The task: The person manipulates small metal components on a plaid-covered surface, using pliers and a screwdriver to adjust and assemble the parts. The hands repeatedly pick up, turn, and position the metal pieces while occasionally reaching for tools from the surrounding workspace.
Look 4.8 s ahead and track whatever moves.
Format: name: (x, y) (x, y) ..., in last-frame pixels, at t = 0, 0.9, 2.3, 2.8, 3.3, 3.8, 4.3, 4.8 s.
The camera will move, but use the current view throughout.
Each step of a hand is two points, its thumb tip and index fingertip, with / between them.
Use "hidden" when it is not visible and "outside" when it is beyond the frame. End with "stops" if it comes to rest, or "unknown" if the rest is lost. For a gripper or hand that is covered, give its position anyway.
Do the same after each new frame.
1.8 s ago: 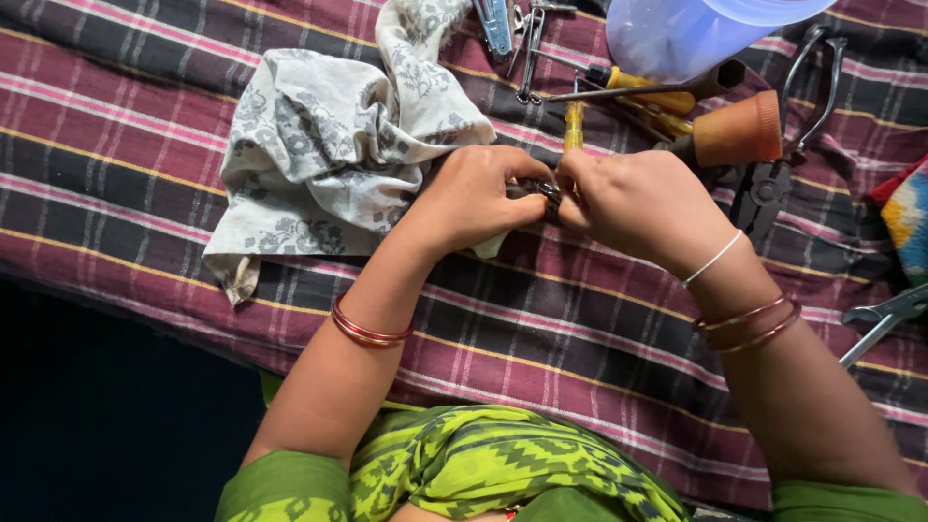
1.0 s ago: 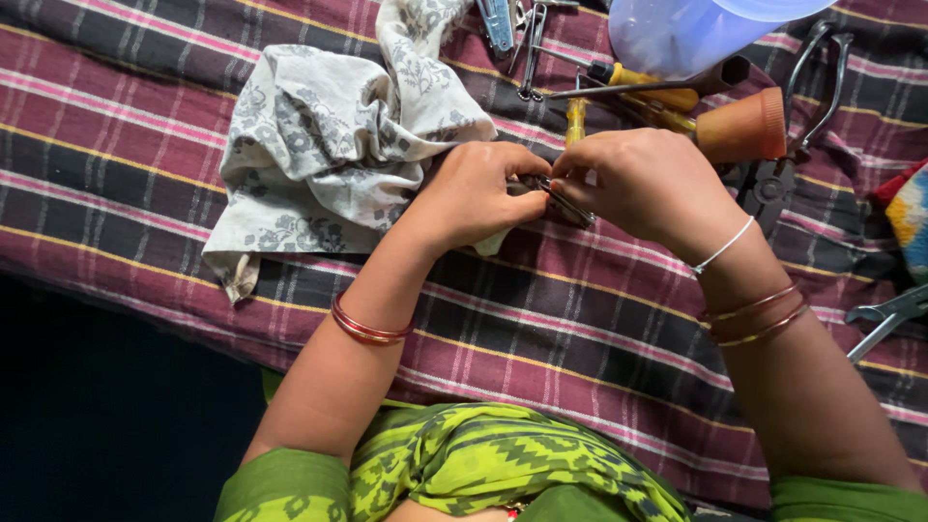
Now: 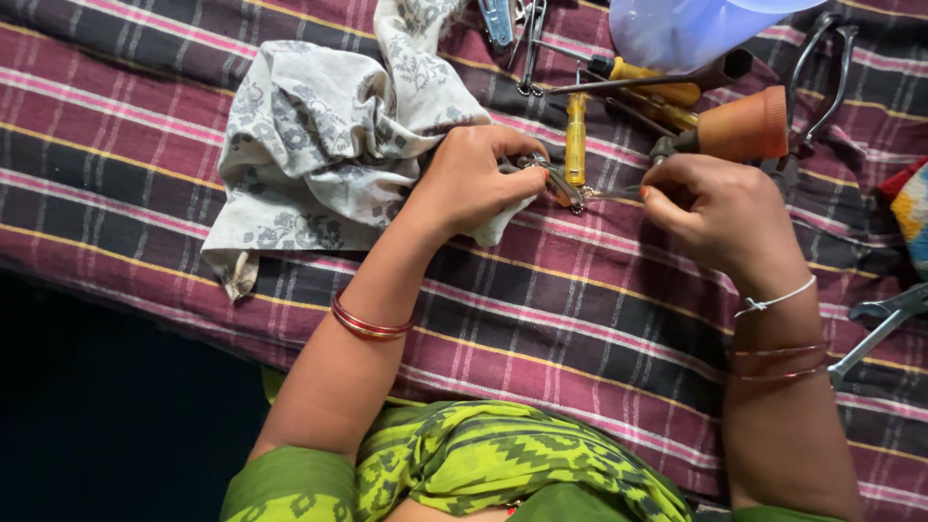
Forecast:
nail clipper with orange label: (560, 183) (549, 180) (560, 176) (561, 180) (545, 134) (608, 212) (614, 209) (591, 206)
left hand: (537, 175)/(535, 152) (536, 183)/(541, 160) (536, 182)/(543, 160) (536, 178)/(541, 157) (517, 138)/(525, 122) (555, 247)/(556, 222) (531, 150)/(532, 137) (557, 151)/(559, 134)
right hand: (644, 188)/(649, 181) (566, 187)/(578, 178) (597, 174)/(609, 156) (644, 190)/(639, 160) (670, 164)/(665, 147) (614, 182)/(606, 146) (626, 172)/(610, 151) (616, 173)/(605, 144)

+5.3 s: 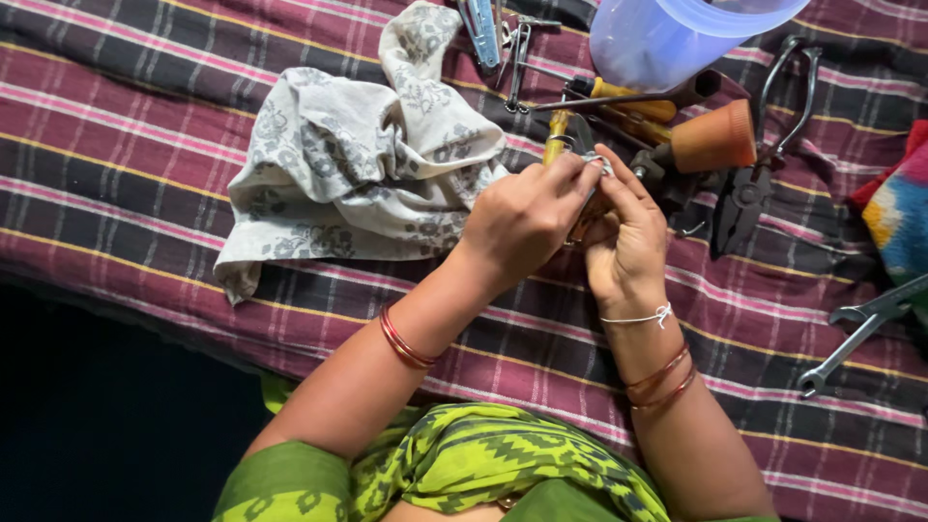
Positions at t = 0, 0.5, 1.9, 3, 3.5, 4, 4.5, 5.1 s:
nail clipper with orange label: (586, 212) (579, 212) (579, 205) (565, 212) (567, 219) stops
left hand: (574, 195)/(594, 159) (544, 165)/(554, 129) (569, 198)/(586, 169) (543, 173)/(574, 149) (546, 173)/(560, 142) (541, 175)/(552, 140) (519, 162)/(549, 123) (541, 187)/(569, 167)
right hand: (611, 181)/(603, 153) (600, 177)/(593, 155) (604, 171)/(603, 146) (585, 175)/(592, 143) stops

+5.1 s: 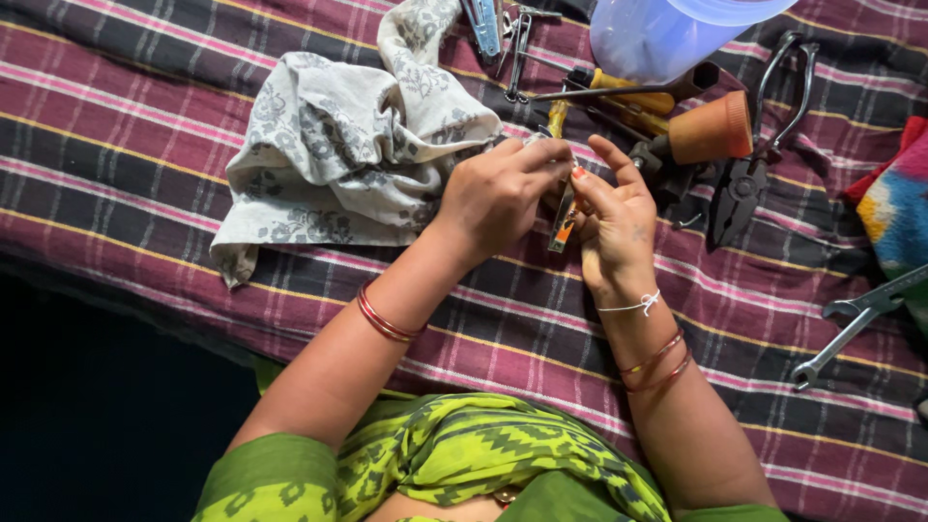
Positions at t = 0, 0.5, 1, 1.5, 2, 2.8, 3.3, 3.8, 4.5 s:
nail clipper with orange label: (564, 216) (579, 218) (574, 221) (563, 173) (579, 179) (575, 174) (575, 178) (578, 193) (564, 194)
left hand: (540, 182)/(569, 163) (531, 152)/(542, 129) (520, 143)/(524, 118) (517, 126)/(516, 111) (554, 186)/(567, 168) (537, 184)/(540, 158) (545, 193)/(555, 172) (541, 205)/(570, 170) (500, 132)/(494, 124)
right hand: (581, 175)/(595, 144) (584, 175)/(590, 143) (586, 179)/(549, 181) (569, 192)/(569, 164) (573, 189)/(580, 147) (566, 191)/(619, 114) (568, 195)/(613, 114) (573, 207)/(595, 120) (561, 215)/(580, 127)

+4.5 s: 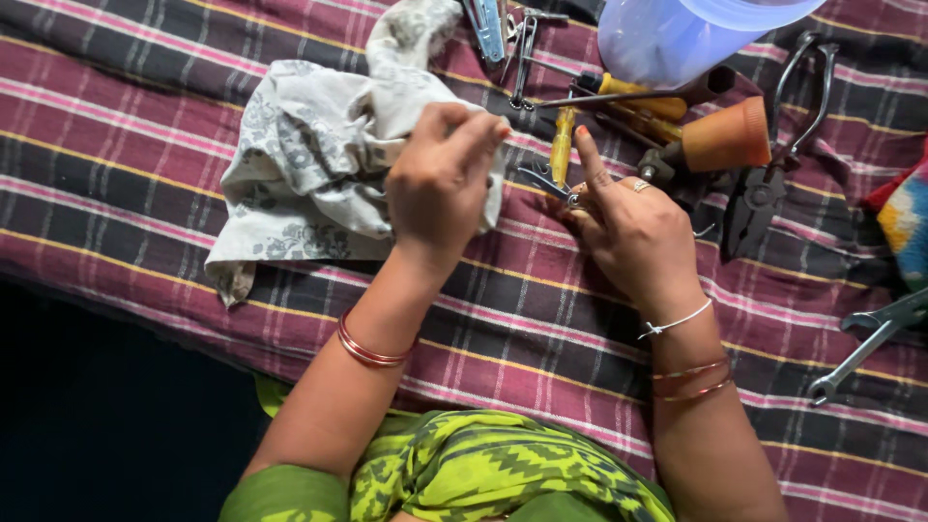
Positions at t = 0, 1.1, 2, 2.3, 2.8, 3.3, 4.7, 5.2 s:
white cloth with grey floral print: (348, 157) (362, 157) (361, 157) (357, 156) (355, 158) (362, 160) stops
nail clipper with orange label: (566, 196) (568, 194) (529, 172) (514, 178) (537, 169) (561, 160) hidden hidden
left hand: (500, 135)/(493, 127) (530, 190)/(540, 178) (551, 190)/(540, 114) (545, 176)/(542, 161) (534, 160)/(538, 147) (543, 167)/(544, 124) (548, 172)/(552, 142) (548, 172)/(552, 156)
right hand: (563, 217)/(581, 129) (573, 208)/(596, 121) (573, 206)/(597, 121) (568, 197)/(556, 156) (547, 212)/(549, 133) (593, 196)/(597, 152) outside outside

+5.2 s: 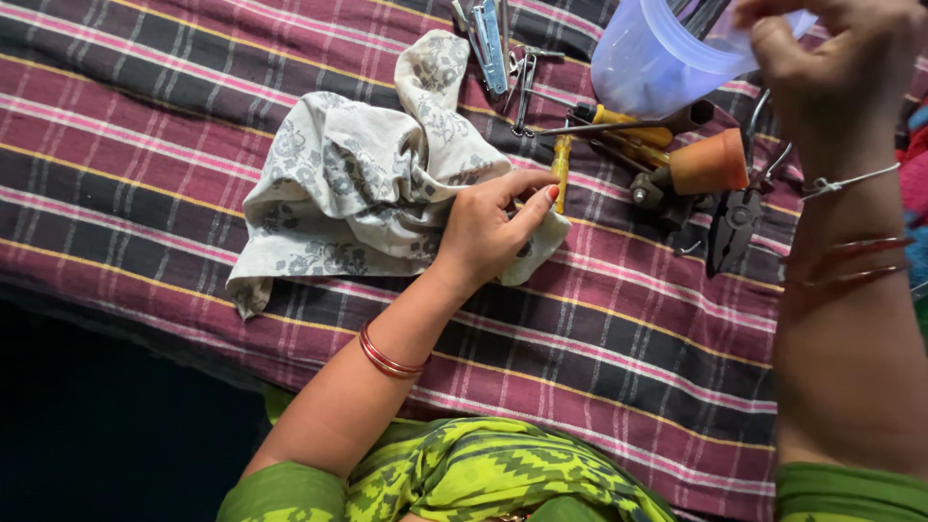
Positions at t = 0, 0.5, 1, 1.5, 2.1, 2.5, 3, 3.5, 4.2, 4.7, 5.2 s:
plain steel nail clipper: (523, 94) (523, 94) (527, 97) (535, 122) (528, 209) (516, 209) (538, 220) stops
left hand: (549, 195)/(553, 179) (555, 196)/(557, 183) (527, 213)/(517, 198) (488, 178)/(493, 163) (514, 184)/(515, 164) (495, 198)/(512, 173) (501, 203)/(514, 186) (505, 208)/(526, 191) (517, 213)/(527, 198) stops
right hand: (789, 22)/(766, 16) (730, 35)/(733, 47) (530, 125)/(534, 117) (549, 133)/(557, 129) (547, 216)/(552, 202) (527, 214)/(527, 201) (546, 210)/(540, 198) (538, 213)/(553, 199) (544, 218)/(563, 205) (555, 200)/(570, 188) (546, 215)/(552, 206)

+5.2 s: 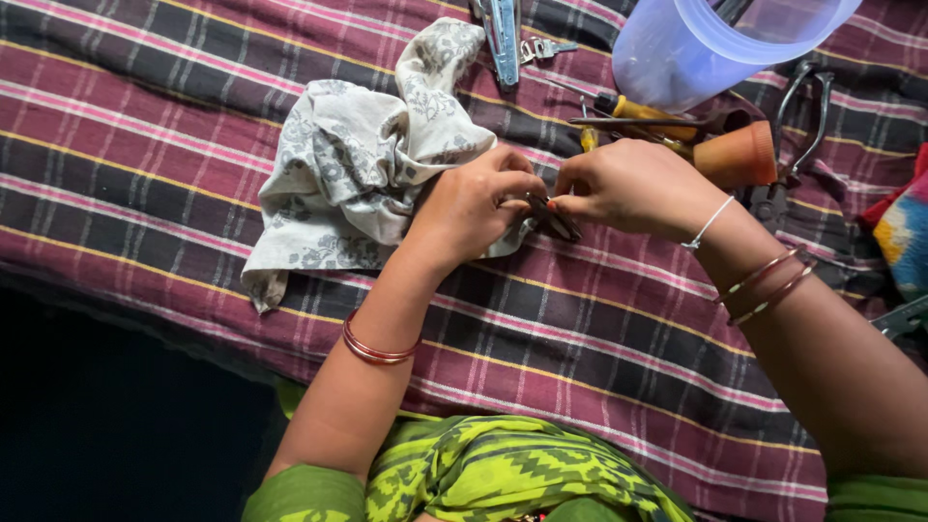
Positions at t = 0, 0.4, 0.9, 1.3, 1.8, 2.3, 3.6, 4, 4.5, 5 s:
plain steel nail clipper: (554, 219) (558, 216) (556, 214) (558, 215) (566, 206) (565, 208) (603, 240) (589, 253) stops
left hand: (529, 208)/(541, 191) (532, 207)/(542, 188) (530, 207)/(543, 187) (528, 209)/(541, 186) (523, 196)/(535, 184) (525, 205)/(533, 191) (569, 189)/(571, 152) (551, 187)/(559, 175) (550, 185)/(555, 180) (546, 189)/(550, 185)
right hand: (557, 209)/(563, 200) (565, 199)/(565, 201) (556, 203)/(565, 187) (559, 204)/(568, 183) (572, 190)/(582, 177) (572, 193)/(587, 180) (603, 179)/(584, 184) (579, 210)/(576, 193) (585, 197)/(583, 185) (579, 200)/(576, 194)

